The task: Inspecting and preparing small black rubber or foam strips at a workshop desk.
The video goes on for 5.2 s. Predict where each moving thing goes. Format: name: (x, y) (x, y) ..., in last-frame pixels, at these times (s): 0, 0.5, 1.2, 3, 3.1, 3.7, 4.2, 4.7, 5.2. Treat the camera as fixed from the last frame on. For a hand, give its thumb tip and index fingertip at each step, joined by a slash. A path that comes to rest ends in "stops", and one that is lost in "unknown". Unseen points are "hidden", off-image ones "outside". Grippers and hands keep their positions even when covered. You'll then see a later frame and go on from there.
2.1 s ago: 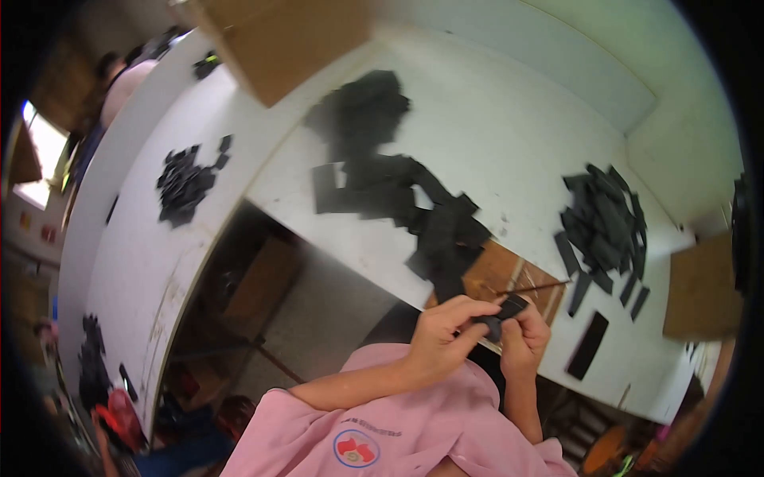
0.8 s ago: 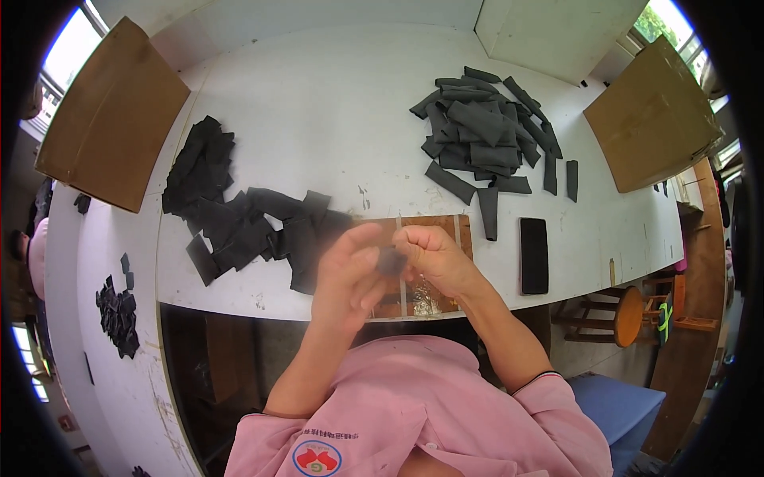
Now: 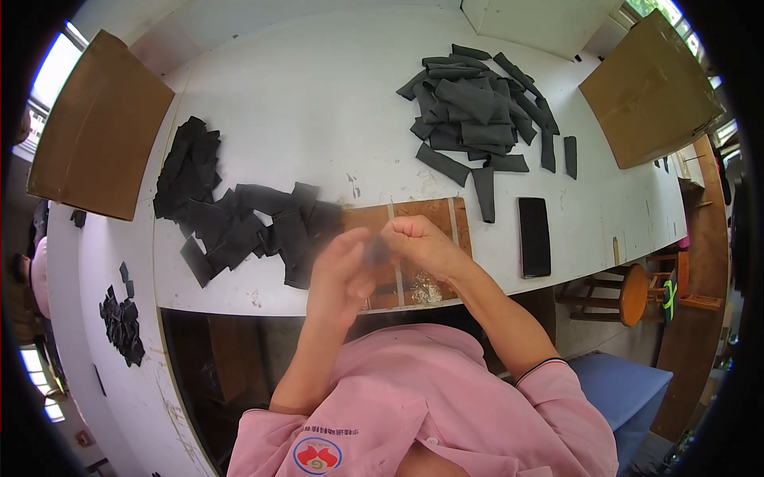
black fabric sleeve strip: (377, 250) (340, 243) (390, 250) (461, 85) stops
black fabric sleeve strip: hidden hidden hidden (390, 281) (388, 278) (367, 271) (368, 261) (389, 317) (378, 285)
left hand: (350, 247)/(363, 228) (333, 263)/(328, 260) (373, 245)/(380, 235) (350, 290)/(347, 287) (364, 300)/(364, 299) (370, 294)/(370, 291) (366, 296)/(357, 278) (376, 315)/(378, 285) (363, 279)/(358, 271)
right hand: (380, 239)/(384, 254) (371, 267)/(393, 249) (383, 260)/(394, 250) (379, 293)/(396, 290) (387, 291)/(401, 290) (372, 305)/(379, 281) (378, 291)/(377, 287) (387, 285)/(384, 295) (382, 282)/(393, 277)

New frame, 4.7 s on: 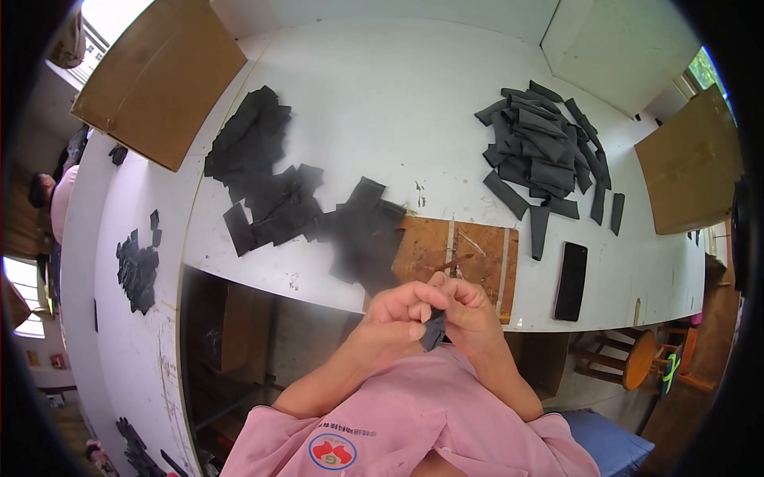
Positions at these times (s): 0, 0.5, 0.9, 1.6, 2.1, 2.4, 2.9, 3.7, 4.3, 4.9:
black fabric sleeve strip: (433, 328) (432, 295) (437, 266) (446, 263) (426, 250) (450, 249) (425, 258) (543, 137) stops
black fabric sleeve strip: hidden hidden hidden hidden hidden hidden hidden (384, 281) (409, 279) (417, 289)
black fabric sleeve strip: hidden hidden hidden hidden hidden hidden hidden (336, 167) (373, 212) (373, 212)
left hand: (430, 324)/(438, 295) (428, 286)/(424, 278) (421, 271)/(467, 236) (437, 260)/(443, 233) (453, 261)/(452, 250) (469, 258)/(463, 249) (405, 243)/(421, 240) (324, 169)/(315, 160) (397, 293)/(400, 281) (402, 295)/(399, 293)
right hand: (443, 297)/(437, 306) (447, 293)/(457, 290) (474, 245)/(472, 265) (443, 245)/(445, 259) (440, 271)/(455, 268) (441, 273)/(447, 263) (431, 272)/(447, 273) (412, 304)/(414, 304) (413, 290)/(416, 275) (432, 300)/(433, 296)

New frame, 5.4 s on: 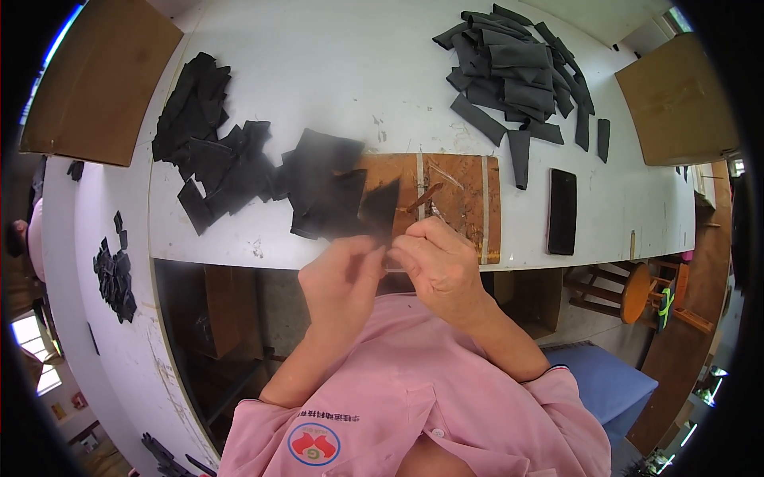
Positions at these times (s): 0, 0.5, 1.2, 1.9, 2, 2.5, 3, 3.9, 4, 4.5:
black fabric sleeve strip: (381, 212) (386, 220) (398, 215) (379, 229) (386, 218) (413, 269) (422, 241) (424, 201) (432, 202) (433, 192)
left hand: (379, 249)/(372, 246) (376, 243)/(372, 242) (385, 239)/(382, 236) (377, 257)/(372, 231) (379, 253)/(377, 232) (412, 307)/(415, 251) (407, 239)/(405, 220) (416, 194)/(414, 157) (427, 201)/(430, 175) (465, 208)/(458, 192)
right hand: (391, 261)/(398, 245) (389, 250)/(393, 240) (404, 240)/(412, 234) (398, 248)/(396, 249) (397, 251)/(392, 257) (422, 261)/(427, 266) (443, 230)/(453, 229) (431, 173)/(432, 182) (452, 182)/(453, 172) (418, 218)/(429, 205)

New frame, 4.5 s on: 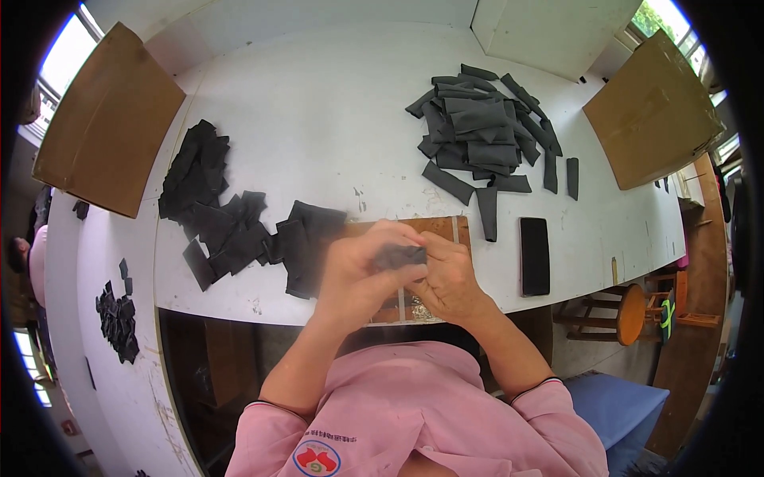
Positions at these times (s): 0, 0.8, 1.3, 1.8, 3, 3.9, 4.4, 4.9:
black fabric sleeve strip: (401, 255) (384, 264) (397, 258) (404, 265) (455, 208) stops
black fabric sleeve strip: (316, 221) (316, 221) (316, 221) (316, 221) (316, 221) (328, 239) (391, 293) (385, 307)
left hand: (421, 268)/(417, 256) (388, 265)/(392, 253) (416, 270)/(413, 260) (405, 265)/(400, 255) (301, 406)/(331, 445) (310, 233)/(313, 225) (358, 294)/(353, 278) (367, 301)/(371, 300)
right hand: (388, 279)/(398, 267) (382, 276)/(387, 259) (385, 279)/(391, 273) (383, 279)/(387, 272) (456, 194)/(431, 218) (405, 310)/(411, 311) (389, 305)/(394, 298) (401, 314)/(407, 302)

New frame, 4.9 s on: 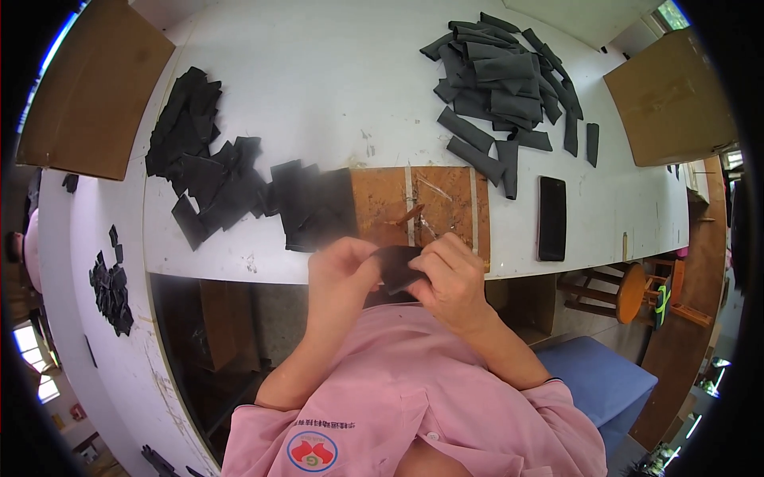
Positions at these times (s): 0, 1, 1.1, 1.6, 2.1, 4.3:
black fabric sleeve strip: (398, 267) (377, 254) (383, 247) (386, 215) (406, 243) (427, 215)
left hand: (377, 259)/(381, 258) (367, 253)/(366, 246) (369, 251)/(364, 243) (364, 250)/(359, 230) (384, 250)/(387, 236) (438, 225)/(434, 223)
right hand: (414, 274)/(422, 262) (390, 254)/(387, 247) (397, 242)/(399, 235) (395, 244)/(398, 260) (416, 255)/(423, 257) (403, 240)/(397, 225)

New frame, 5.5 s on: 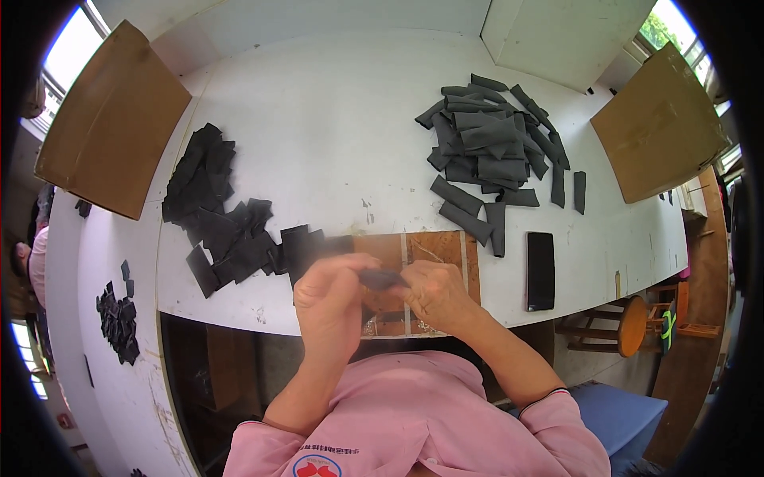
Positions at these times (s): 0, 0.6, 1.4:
black fabric sleeve strip: (382, 279) (386, 278) (485, 119)
left hand: (345, 275)/(358, 269) (376, 282)/(374, 266) (294, 244)/(277, 239)
right hand: (387, 294)/(408, 292) (390, 301)/(412, 293) (470, 167)/(447, 191)

